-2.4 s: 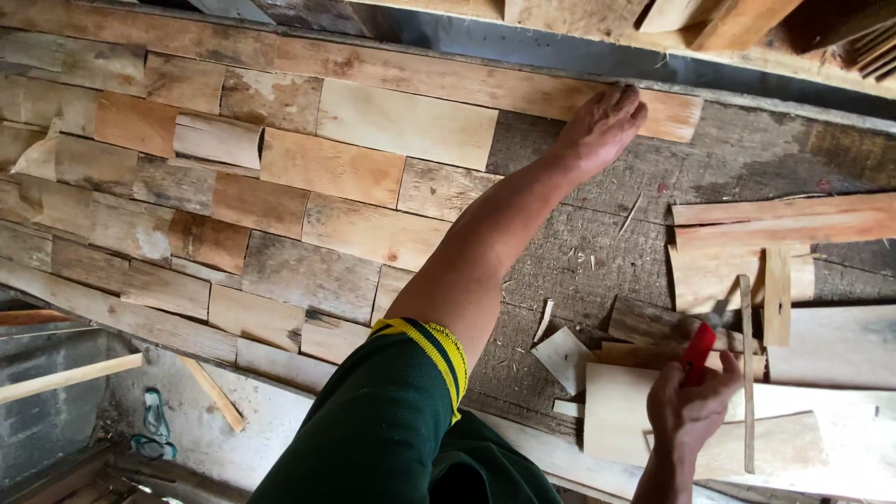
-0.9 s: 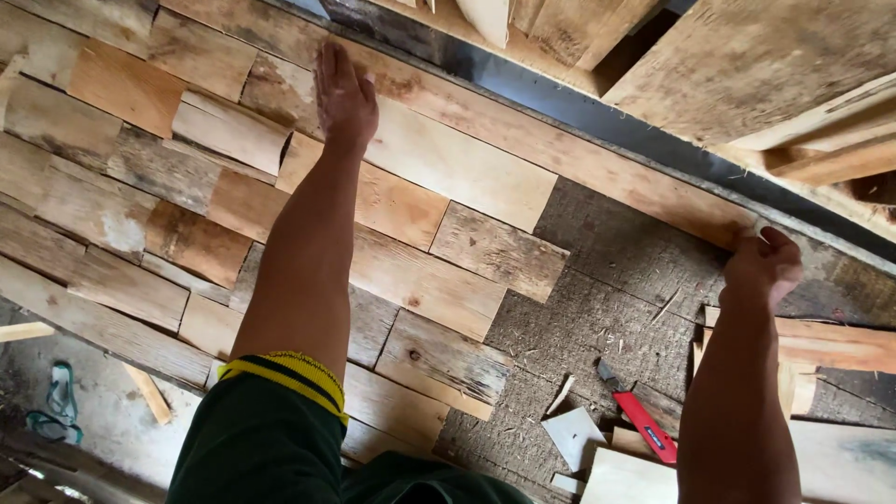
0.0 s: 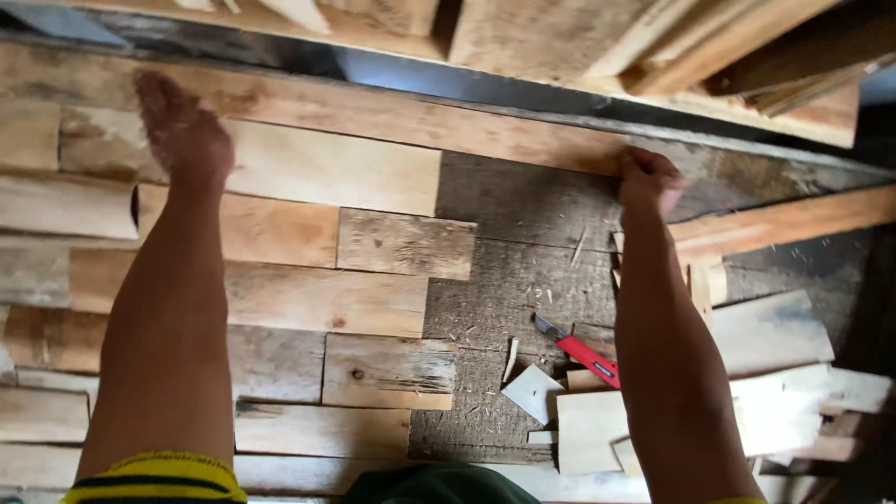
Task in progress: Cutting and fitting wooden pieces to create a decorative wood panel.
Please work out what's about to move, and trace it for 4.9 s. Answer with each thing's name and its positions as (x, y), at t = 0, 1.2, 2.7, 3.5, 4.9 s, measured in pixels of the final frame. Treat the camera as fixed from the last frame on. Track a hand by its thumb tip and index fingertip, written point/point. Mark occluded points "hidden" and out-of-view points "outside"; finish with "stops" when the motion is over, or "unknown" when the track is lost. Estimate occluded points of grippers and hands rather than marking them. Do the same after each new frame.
red utility knife: (582, 353) (582, 353) (628, 340) (649, 182) (644, 213)
long tan wood strip: (392, 119) (413, 118) (445, 130) stops
left hand: (211, 102)/(161, 71) (260, 81)/(198, 55) (623, 184)/(619, 174) (600, 181)/(629, 163) (613, 180)/(635, 167)
right hand: (625, 157)/(630, 153) (610, 158)/(657, 151) (646, 359)/(645, 357) (657, 229)/(671, 176) (662, 244)/(662, 200)

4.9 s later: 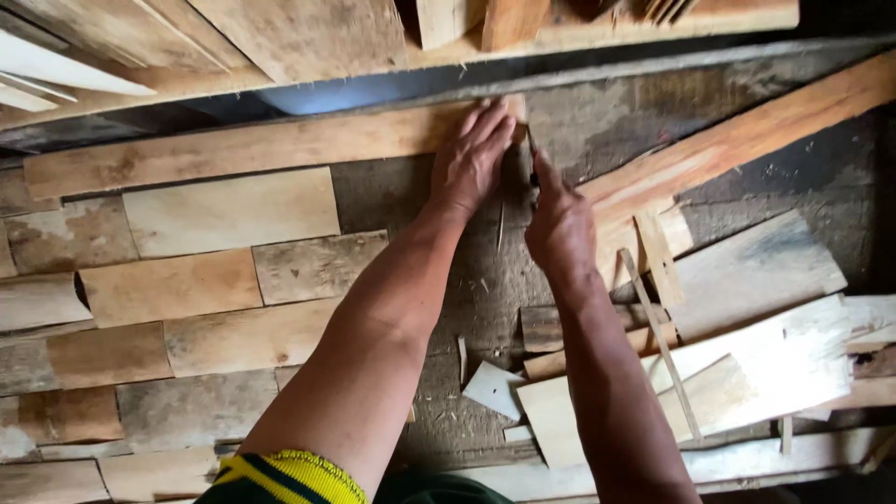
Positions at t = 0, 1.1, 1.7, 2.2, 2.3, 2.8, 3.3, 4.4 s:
red utility knife: (533, 168) (531, 134) (555, 156) (536, 135) (534, 136) (657, 217) (653, 304) (647, 409)
long tan wood strip: (277, 146) (276, 143) (275, 143) (273, 141) (272, 140) (273, 142) (260, 130) (260, 130)
long orange wood strip with a split end: (756, 134) (756, 134) (756, 134) (756, 134) (756, 134) (756, 134) (756, 134) (569, 240)
left hand: (495, 141)/(513, 121) (502, 134)/(515, 102) (486, 144)/(512, 116) (487, 139)/(517, 118) (486, 140)/(513, 115) (506, 146)/(501, 127) (567, 212)/(552, 167) (462, 371)/(462, 358)
right hand: (555, 198)/(541, 150) (552, 164)/(540, 114) (577, 196)/(561, 145) (555, 163)/(548, 117) (555, 164)/(542, 118) (634, 231)/(642, 228) (613, 312)/(610, 296) (609, 421)/(613, 402)

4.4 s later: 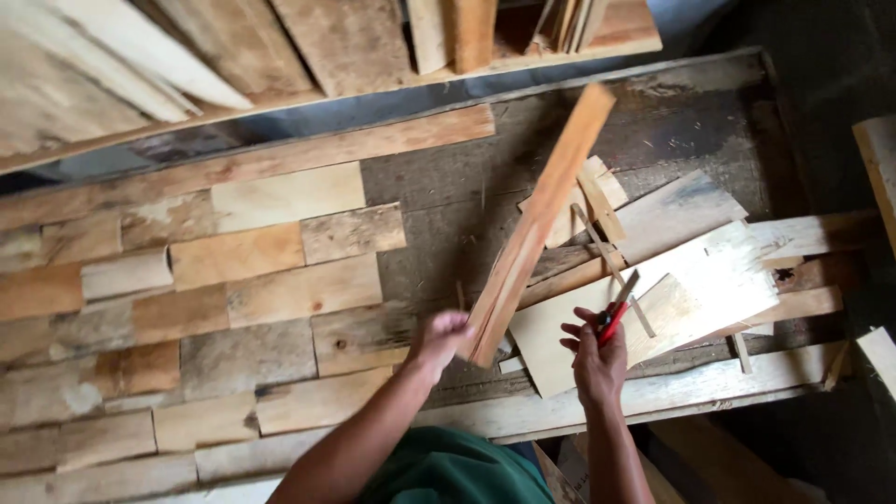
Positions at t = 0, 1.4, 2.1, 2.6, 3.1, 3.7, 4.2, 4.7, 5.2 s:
red utility knife: (615, 314) (476, 316) (484, 316) (596, 255) (447, 299) (444, 276) (445, 288) (443, 300) (447, 314)
long orange wood strip with a split end: (543, 217) (423, 179) (414, 186) (412, 194) (422, 193) (425, 199) (427, 203) (431, 204) (433, 208)
small grey square veneer piece: (492, 330) (492, 330) (484, 324) (573, 238) stops
left hand: (472, 330)/(471, 320) (444, 295)/(439, 290) (430, 300)/(420, 294) (438, 310)/(425, 307) (452, 313)/(459, 284) (449, 303)/(459, 279) (455, 297)/(450, 272) (453, 304)/(457, 280) (446, 310)/(460, 277)
right hand: (586, 324)/(588, 311) (488, 311)/(488, 302) (492, 302)/(499, 300) (593, 245)/(602, 241) (479, 300)/(467, 268) (461, 280)/(472, 253) (477, 295)/(474, 265) (483, 312)/(474, 276) (486, 321)/(477, 294)

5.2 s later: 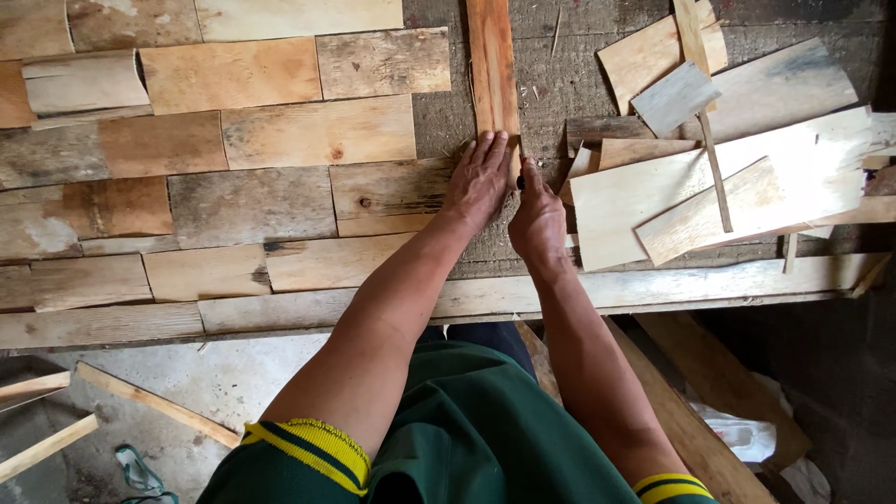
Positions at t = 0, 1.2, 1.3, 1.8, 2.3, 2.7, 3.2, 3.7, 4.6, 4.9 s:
red utility knife: (521, 176) (523, 210) (523, 212) (529, 231) (529, 240) (541, 243) stops
long orange wood strip with a split end: (490, 39) (492, 42) (494, 39) (487, 30) (484, 6) outside (513, 15) (585, 52) outside outside
left hand: (487, 177)/(510, 139) (508, 181)/(507, 142) (504, 179)/(507, 144) (500, 166)/(503, 151) (465, 128)/(469, 110) (463, 128)/(457, 119) (485, 144)/(480, 134) (523, 141)/(522, 136) (512, 13)/(507, 28) (529, 107)/(501, 52)
right hand: (533, 196)/(529, 163) (533, 239)/(532, 195) (533, 237)/(532, 188) (539, 252)/(535, 216) (540, 241)/(548, 226) (512, 149)/(513, 144) (521, 181)/(518, 178) (531, 236)/(525, 226) (651, 38)/(640, 44) outside

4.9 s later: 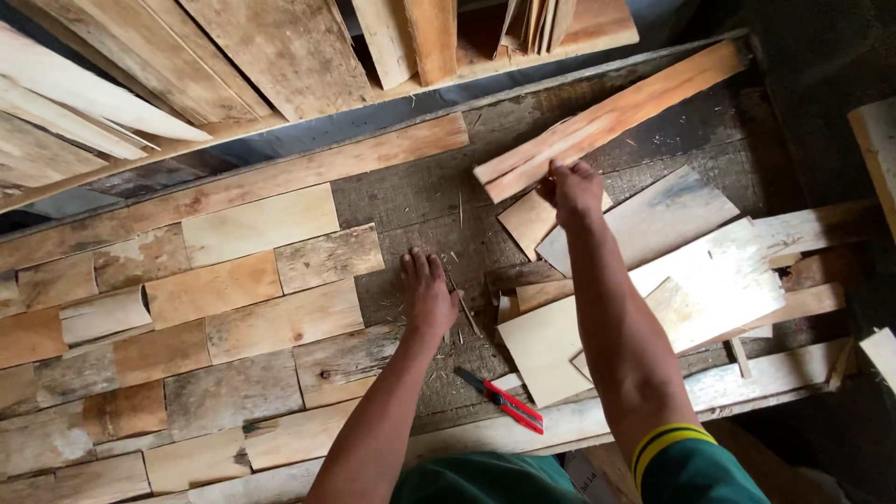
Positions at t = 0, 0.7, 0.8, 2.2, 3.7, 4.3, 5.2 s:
long orange wood strip with a split end: (613, 118) (614, 86) (613, 86) (616, 90) (615, 85) (614, 85) (578, 95)
left hand: (461, 289)/(429, 253) (461, 288)/(426, 252) (461, 289)/(427, 252) (437, 165)/(458, 119) (458, 153)/(461, 118) (458, 160)/(458, 122) (450, 159)/(442, 129)
right hand: (555, 160)/(554, 169) (537, 115)/(536, 123) (536, 115)/(535, 122) (539, 121)/(540, 128) (513, 130)/(581, 95) (512, 129)/(581, 93) (508, 140)/(579, 95)

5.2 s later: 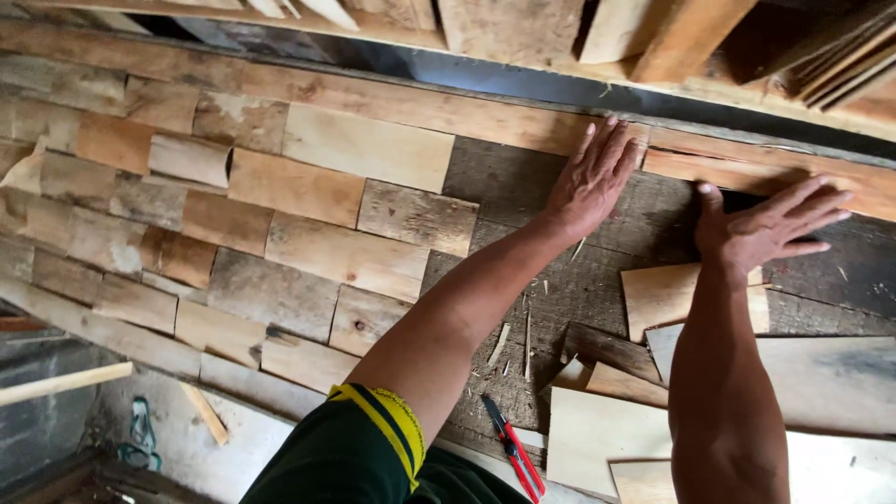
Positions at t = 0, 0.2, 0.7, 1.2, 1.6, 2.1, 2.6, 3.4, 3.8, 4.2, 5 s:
long orange wood strip with a split end: (819, 176) (759, 163) stops
left hand: (617, 173)/(634, 137) (596, 219)/(603, 174) (382, 245)/(344, 213) (373, 147)/(336, 115) (371, 128)/(333, 101) (336, 97)/(294, 72) (314, 100)/(287, 73) (339, 93)/(290, 75) (342, 93)/(295, 71) (339, 90)/(293, 68) (337, 83)/(295, 66)
right hand: (696, 186)/(829, 185) (701, 197)/(833, 184) (668, 170)/(730, 154) (535, 136)/(547, 90) (542, 131)/(559, 97) (542, 131)/(558, 97) (544, 132)/(561, 100) (545, 137)/(560, 108) (546, 147)/(559, 107) (472, 197)/(483, 157) (519, 179)/(534, 162)

